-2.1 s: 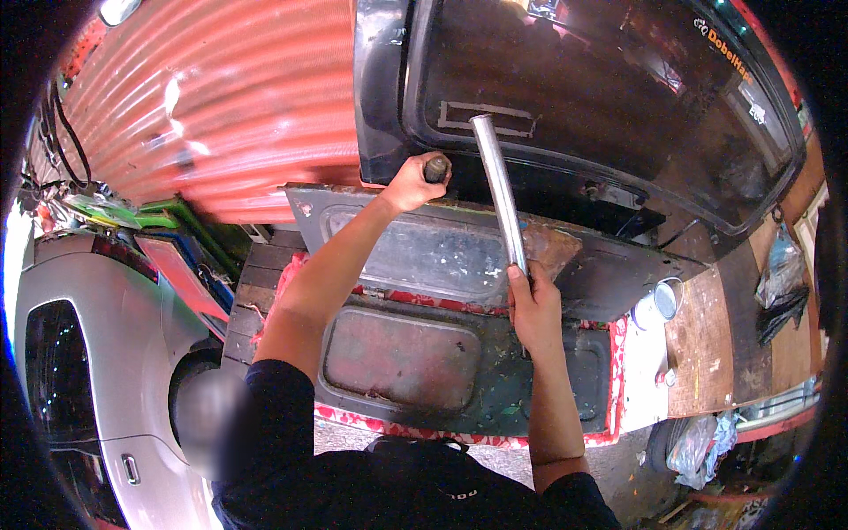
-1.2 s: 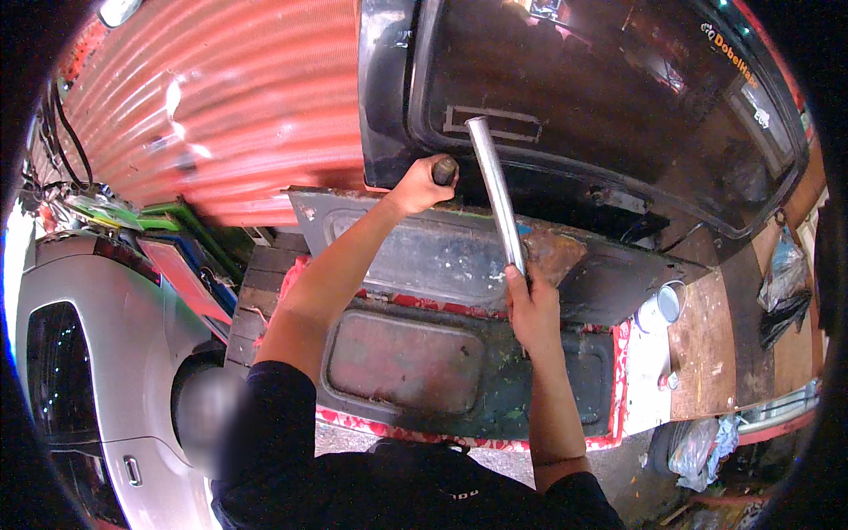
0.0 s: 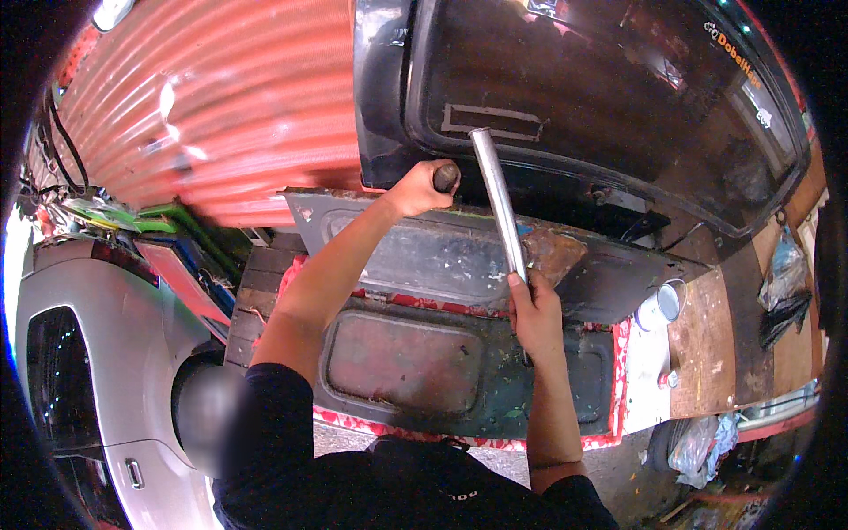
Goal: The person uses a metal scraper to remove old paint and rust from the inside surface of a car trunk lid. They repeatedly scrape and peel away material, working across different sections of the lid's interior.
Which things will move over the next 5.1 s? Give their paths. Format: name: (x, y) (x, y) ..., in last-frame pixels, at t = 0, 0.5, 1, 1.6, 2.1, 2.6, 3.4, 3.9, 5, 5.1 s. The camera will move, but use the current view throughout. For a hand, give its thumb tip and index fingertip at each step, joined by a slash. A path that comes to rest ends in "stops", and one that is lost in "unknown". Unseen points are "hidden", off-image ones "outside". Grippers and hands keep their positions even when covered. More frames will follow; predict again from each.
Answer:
shiny metal pipe: (511, 244) (520, 255) (524, 262) (533, 256) (518, 309) (495, 372) (453, 385) (471, 395) (448, 406) (443, 405)
dark-handled metal scraper: (445, 182) (443, 182) (449, 178) (438, 189) (380, 257) (352, 364) (338, 376) (339, 377) (337, 380) (340, 369)
left hand: (450, 201)/(453, 188) (446, 202)/(447, 192) (451, 195)/(453, 186) (440, 207)/(443, 195) (392, 267)/(390, 257) (365, 374)/(363, 363) (348, 388)/(346, 369) (348, 390)/(347, 367) (349, 388)/(341, 373) (350, 377)/(342, 362)
right hand: (513, 276)/(515, 286) (514, 294)/(513, 300) (520, 297)/(517, 309) (521, 291)/(517, 302) (515, 337)/(511, 346) (492, 392)/(494, 397) (451, 400)/(454, 404) (469, 409)/(471, 412) (448, 417)/(455, 421) (441, 414)/(450, 416)

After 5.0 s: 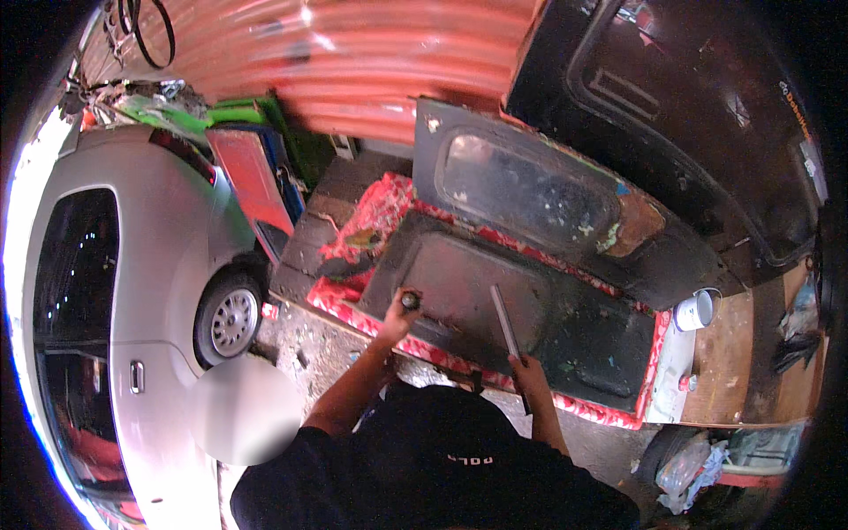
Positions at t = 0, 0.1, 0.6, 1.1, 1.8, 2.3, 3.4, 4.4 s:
shiny metal pipe: (511, 347) (506, 347) (471, 345) (477, 323) (522, 238) (532, 142) (542, 147) (550, 174)
dark-handled metal scraper: (409, 301) (413, 291) (406, 275) (444, 102) (483, 83) (498, 94) (497, 92) (505, 101)
left hand: (420, 312)/(416, 294) (420, 301)/(416, 284) (417, 283)/(415, 270) (457, 116)/(454, 99) (496, 85)/(497, 72) (498, 108)/(505, 101) (501, 106)/(508, 100) (503, 118)/(507, 111)
right hand: (511, 357)/(513, 365) (503, 354)/(508, 360) (464, 352)/(467, 362) (470, 332)/(472, 342) (512, 259)/(511, 263) (520, 171)/(542, 146) (532, 173)/(553, 145) (527, 202)/(552, 184)

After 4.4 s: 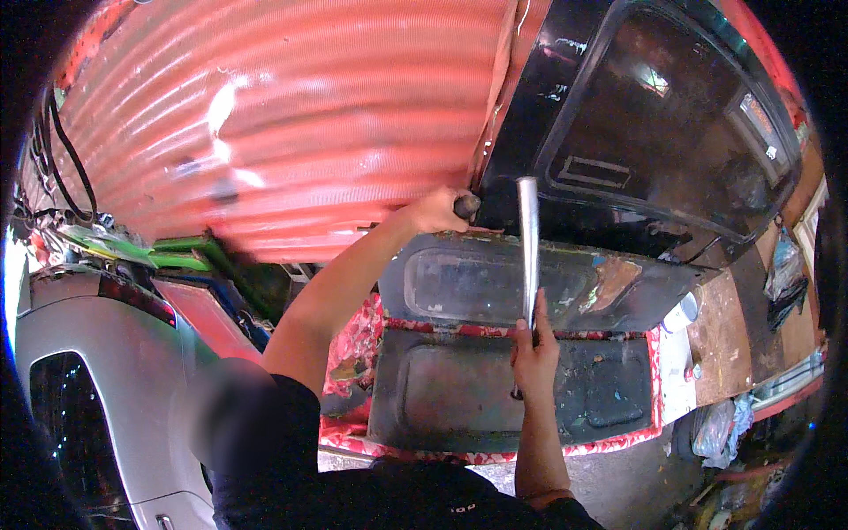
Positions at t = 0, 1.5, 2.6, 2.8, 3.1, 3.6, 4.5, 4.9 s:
shiny metal pipe: (531, 285) (527, 292) (543, 313) (549, 322) (546, 328) (536, 327) (511, 311) (535, 315)
dark-handled metal scraper: (464, 208) (469, 222) (473, 274) (480, 279) (479, 263) (484, 252) (476, 233) (490, 244)
left hand: (466, 229)/(468, 218) (472, 240)/(478, 222) (470, 284)/(483, 266) (476, 284)/(486, 269) (484, 272)/(493, 251) (486, 263)/(494, 239) (480, 248)/(477, 228) (493, 254)/(491, 233)
right hand: (516, 324)/(535, 294) (505, 328)/(524, 298) (526, 350)/(550, 323) (532, 357)/(555, 332) (531, 364)/(553, 336) (525, 362)/(545, 332) (510, 351)/(527, 319) (521, 350)/(544, 321)

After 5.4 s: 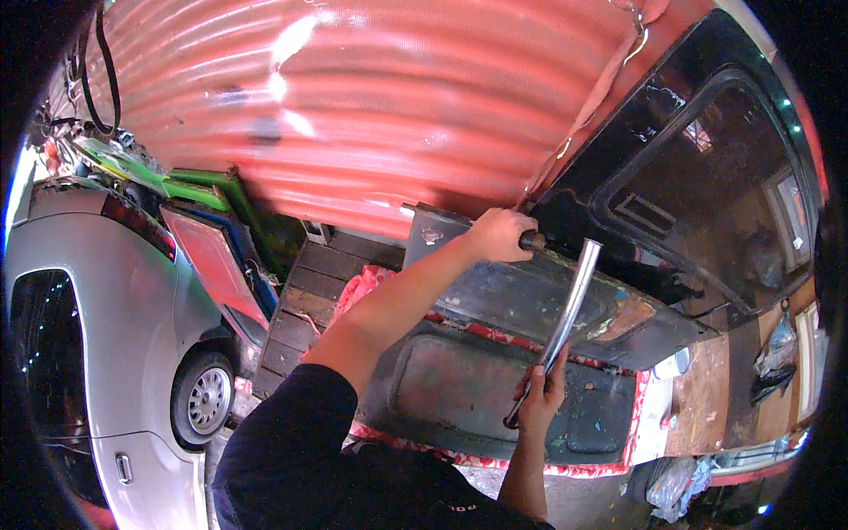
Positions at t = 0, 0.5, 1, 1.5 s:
left hand: (528, 255)/(529, 235) (538, 261)/(537, 239) (546, 248)/(542, 226) (540, 251)/(535, 230)

